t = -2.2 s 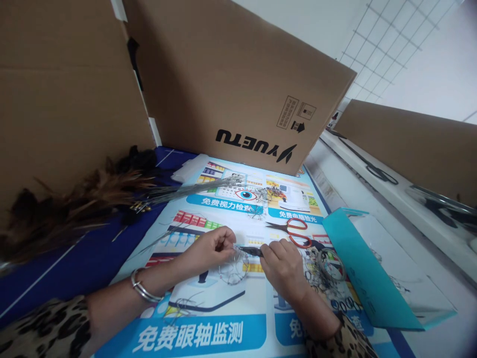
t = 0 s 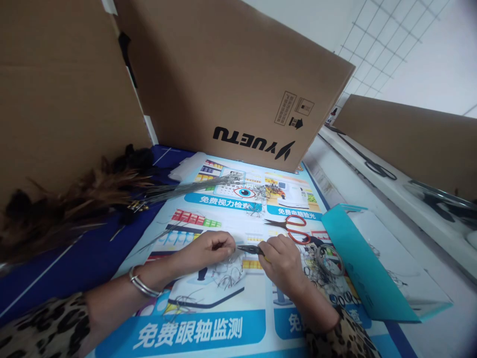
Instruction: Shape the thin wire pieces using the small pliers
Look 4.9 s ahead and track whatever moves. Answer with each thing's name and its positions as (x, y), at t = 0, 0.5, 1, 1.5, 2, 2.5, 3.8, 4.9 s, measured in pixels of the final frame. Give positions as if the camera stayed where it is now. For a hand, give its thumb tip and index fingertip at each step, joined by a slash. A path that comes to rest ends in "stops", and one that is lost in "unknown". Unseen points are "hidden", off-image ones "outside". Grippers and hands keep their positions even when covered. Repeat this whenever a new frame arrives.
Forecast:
right hand: (263, 250)/(261, 251) (261, 251)/(260, 251) (262, 250)/(259, 248) (261, 254)/(258, 252) (258, 255)/(257, 259) (252, 258)/(256, 263) (256, 254)/(260, 261) (255, 258)/(252, 254)

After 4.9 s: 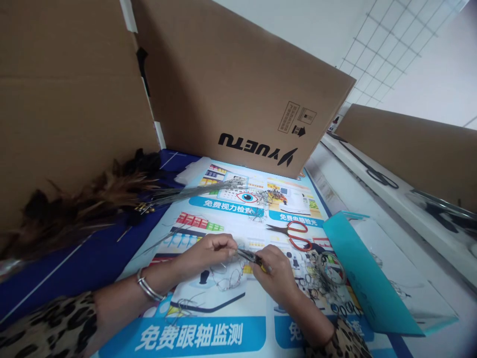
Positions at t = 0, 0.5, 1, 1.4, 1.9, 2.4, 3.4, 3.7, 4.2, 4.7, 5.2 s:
small yellow-handled pliers: (254, 259) (263, 249) (254, 263) (257, 261) (251, 266) (251, 265) (251, 263) stops
thin silver wire piece: (228, 265) (228, 269) (225, 274) (223, 275) (222, 276) (224, 275) (227, 272) (228, 270) (228, 270) (229, 273) (230, 268)
left hand: (235, 251)/(234, 255) (234, 253)/(231, 258) (236, 259)/(230, 265) (230, 258)/(227, 264) (232, 265)/(228, 269) (232, 261)/(231, 265) (232, 257)/(228, 261) (233, 257)/(227, 261) (230, 257)/(226, 262) (236, 255)/(235, 262) (233, 255)/(231, 262)
right hand: (256, 263)/(254, 259) (263, 256)/(262, 253) (255, 268)/(253, 263) (258, 266)/(255, 262) (252, 271)/(250, 267) (255, 269)/(252, 267) (256, 268)/(254, 266) (256, 267)/(253, 261) (257, 267)/(254, 265) (256, 266)/(251, 261) (256, 265)/(253, 261)

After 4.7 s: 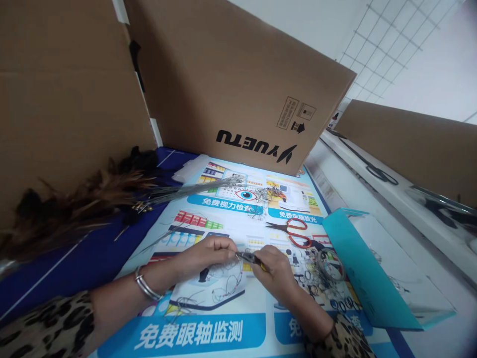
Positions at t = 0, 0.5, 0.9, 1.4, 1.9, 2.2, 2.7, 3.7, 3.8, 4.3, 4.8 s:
thin silver wire piece: (229, 271) (230, 266) (231, 267) (232, 266) (232, 266) (233, 265) (233, 265) (231, 266) (231, 266) (233, 264) (234, 262)
left hand: (235, 253)/(234, 260) (232, 253)/(230, 260) (228, 255)/(232, 261) (229, 254)/(232, 258) (230, 255)/(231, 260) (231, 252)/(233, 259) (229, 253)/(231, 259) (229, 254)/(232, 259) (230, 255)/(233, 259) (233, 250)/(237, 256) (237, 246)/(239, 250)
right hand: (256, 264)/(251, 259) (255, 263)/(253, 259) (259, 264)/(257, 262) (258, 265)/(258, 266) (258, 266)/(258, 266) (257, 264)/(256, 263) (255, 264)/(256, 269) (258, 266)/(259, 266) (258, 266)/(259, 267) (257, 264)/(256, 265) (255, 261)/(256, 269)

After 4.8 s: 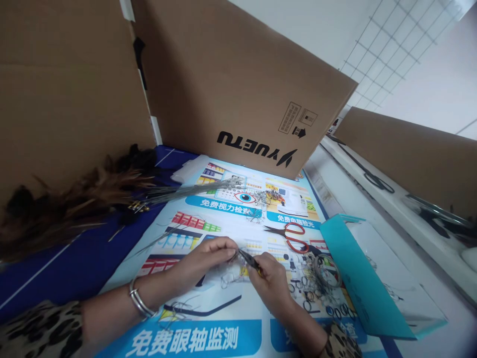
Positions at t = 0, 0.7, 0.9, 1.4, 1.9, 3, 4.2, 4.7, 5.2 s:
left hand: (236, 250)/(237, 255) (233, 254)/(238, 254) (233, 254)/(235, 255) (233, 250)/(235, 253) (232, 252)/(232, 254) (233, 254)/(234, 256) (231, 259)/(233, 261) stops

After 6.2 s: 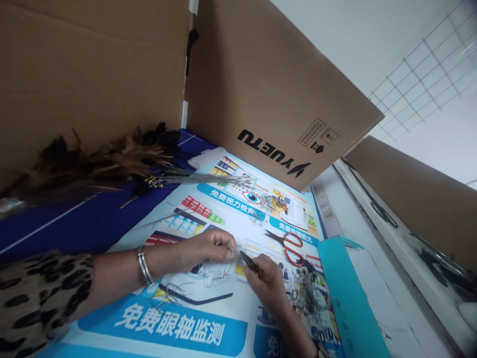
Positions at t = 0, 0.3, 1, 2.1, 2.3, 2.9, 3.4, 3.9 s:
thin silver wire piece: (224, 265) (227, 259) (231, 257) (231, 262) (231, 259) (233, 261) stops
left hand: (234, 256)/(233, 258) (237, 247)/(235, 252) (237, 258)/(234, 256) (235, 274)/(238, 255) (238, 267)/(238, 255) (238, 257)/(240, 257) (238, 261)/(240, 253) (238, 258)/(245, 249)

